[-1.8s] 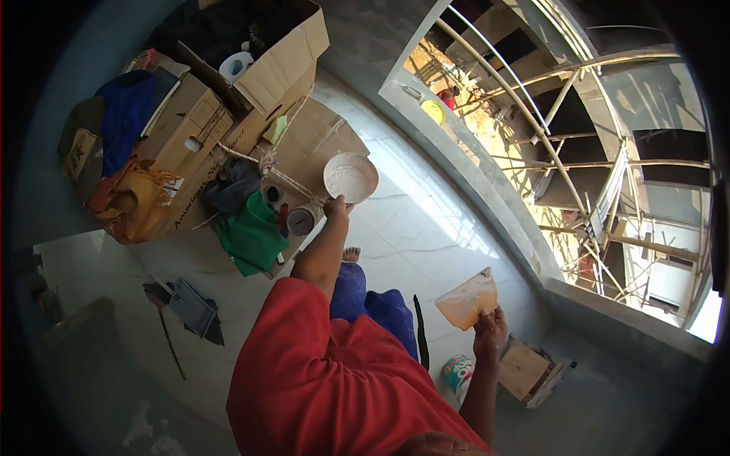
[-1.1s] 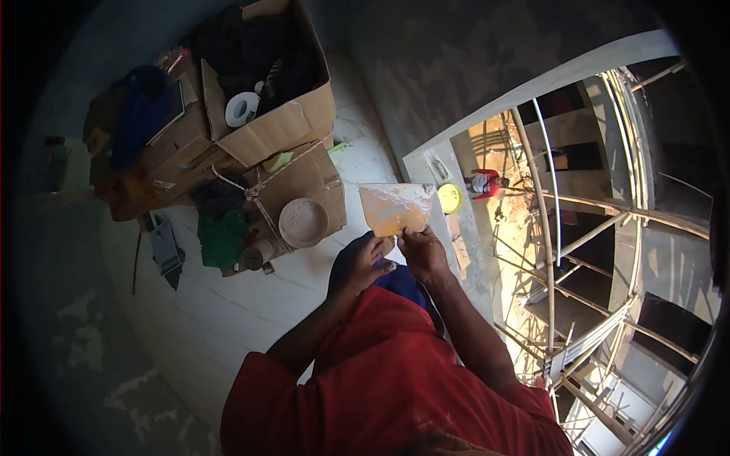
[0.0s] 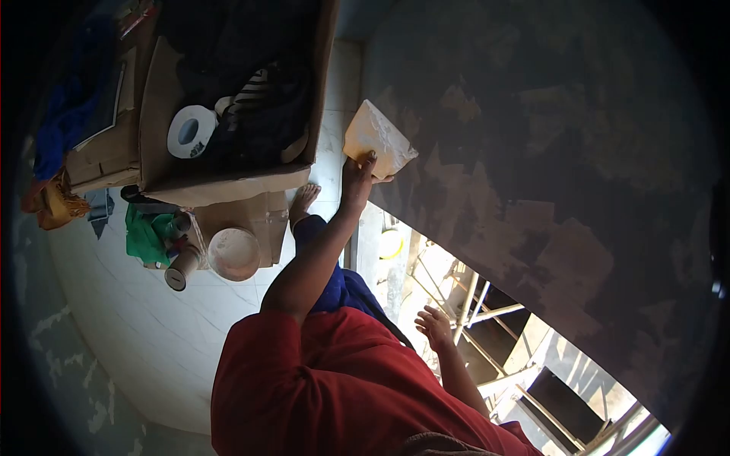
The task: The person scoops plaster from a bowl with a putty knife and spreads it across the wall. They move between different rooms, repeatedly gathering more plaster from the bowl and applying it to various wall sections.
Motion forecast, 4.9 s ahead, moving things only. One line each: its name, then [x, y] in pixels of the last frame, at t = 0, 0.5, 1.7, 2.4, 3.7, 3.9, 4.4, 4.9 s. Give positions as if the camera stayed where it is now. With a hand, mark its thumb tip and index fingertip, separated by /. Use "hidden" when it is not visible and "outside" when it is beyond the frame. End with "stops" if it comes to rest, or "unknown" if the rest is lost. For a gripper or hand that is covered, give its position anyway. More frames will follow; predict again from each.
orange plastic putty knife: [378, 140] [398, 74] [431, 99] [411, 95] [411, 92] [410, 120] [407, 117] [400, 109]
left hand: [377, 155]/[372, 146] [403, 89]/[398, 90] [421, 115]/[420, 109] [405, 112]/[404, 108] [400, 103]/[403, 95] [395, 131]/[399, 120] [396, 126]/[396, 115] [391, 119]/[391, 116]
right hand: [425, 313]/[424, 308] [423, 304]/[425, 299] [419, 290]/[421, 284] [425, 302]/[429, 294] [417, 309]/[420, 300] [412, 298]/[413, 288] [408, 303]/[409, 294] [412, 303]/[414, 296]

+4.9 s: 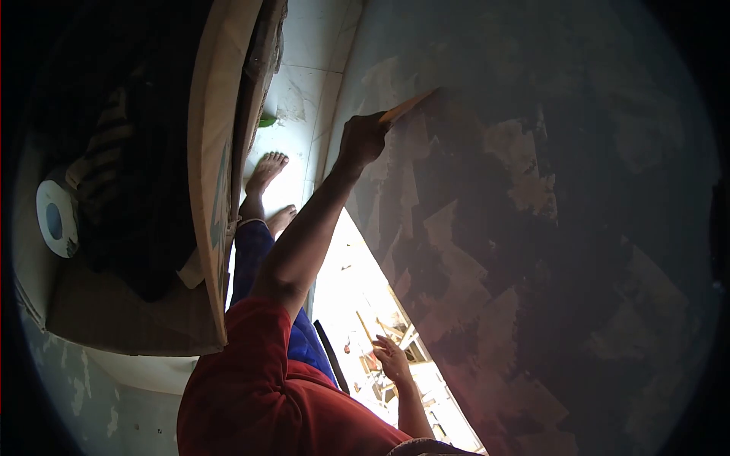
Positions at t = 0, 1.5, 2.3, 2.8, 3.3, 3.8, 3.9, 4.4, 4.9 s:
orange plastic putty knife: [407, 106] [448, 19] outside [432, 8] [462, 100] [405, 17] [419, 19] [399, 22] [417, 49]
left hand: [389, 120]/[390, 114] [429, 48]/[430, 38] [428, 22]/[423, 19] [413, 31]/[414, 27] [431, 103]/[443, 91] [395, 37]/[393, 36] [410, 38]/[407, 36] [381, 38]/[382, 35] [401, 66]/[400, 58]
right hand: [376, 351]/[379, 338] [376, 363]/[378, 349] [391, 359]/[393, 344] [388, 359]/[390, 344] [378, 364]/[382, 350] [370, 362]/[372, 350] [370, 365]/[373, 353] [384, 352]/[389, 339] [364, 362]/[366, 351]

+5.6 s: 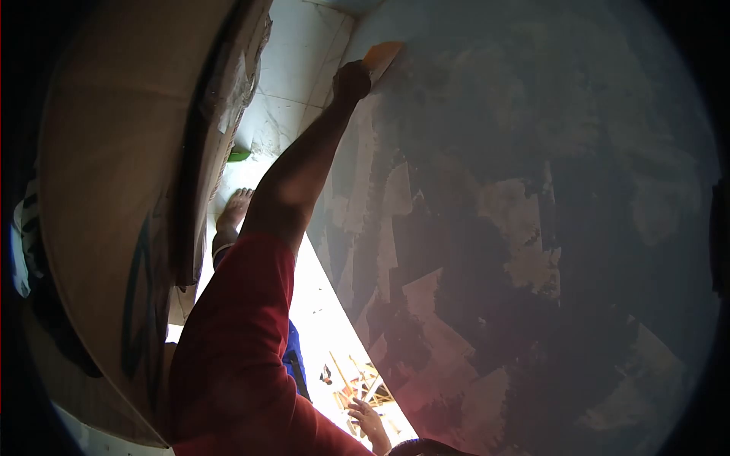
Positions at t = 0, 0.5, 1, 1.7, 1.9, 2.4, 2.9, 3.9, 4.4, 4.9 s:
orange plastic putty knife: [382, 58] [422, 138] [376, 28] [367, 28] [378, 31] [354, 84] [392, 54] [371, 93] [377, 80] [369, 78]
left hand: [362, 74]/[360, 69] [390, 141]/[401, 126] [376, 41]/[370, 40] [358, 42]/[354, 40] [369, 45]/[363, 42] [351, 95]/[353, 88] [376, 73]/[376, 66] [357, 93]/[359, 87] [362, 90]/[358, 92] [355, 94]/[355, 89]

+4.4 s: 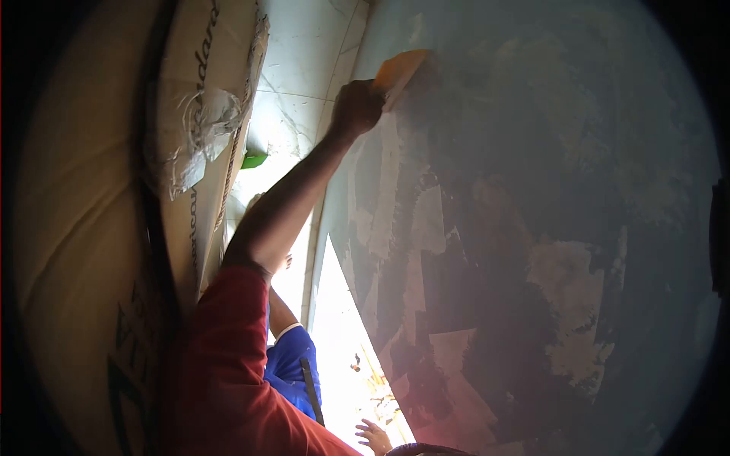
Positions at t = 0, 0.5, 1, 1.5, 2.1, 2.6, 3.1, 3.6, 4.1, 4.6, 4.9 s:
orange plastic putty knife: [399, 74] [390, 71] [376, 45] [415, 64] [390, 20] [410, 37] [392, 165] outside outside outside outside
left hand: [381, 87]/[377, 88] [374, 90]/[374, 84] [369, 70]/[367, 65] [391, 79]/[389, 73] [375, 29]/[372, 28] [394, 52]/[387, 52] [401, 221]/[399, 197] outside outside outside outside
right hand: [362, 432]/[365, 421] [366, 434]/[369, 423] [365, 426]/[369, 415] [366, 427]/[369, 415] [362, 421]/[366, 411] [360, 434]/[364, 422] outside/[377, 448] outside/[378, 446] outside outside outside

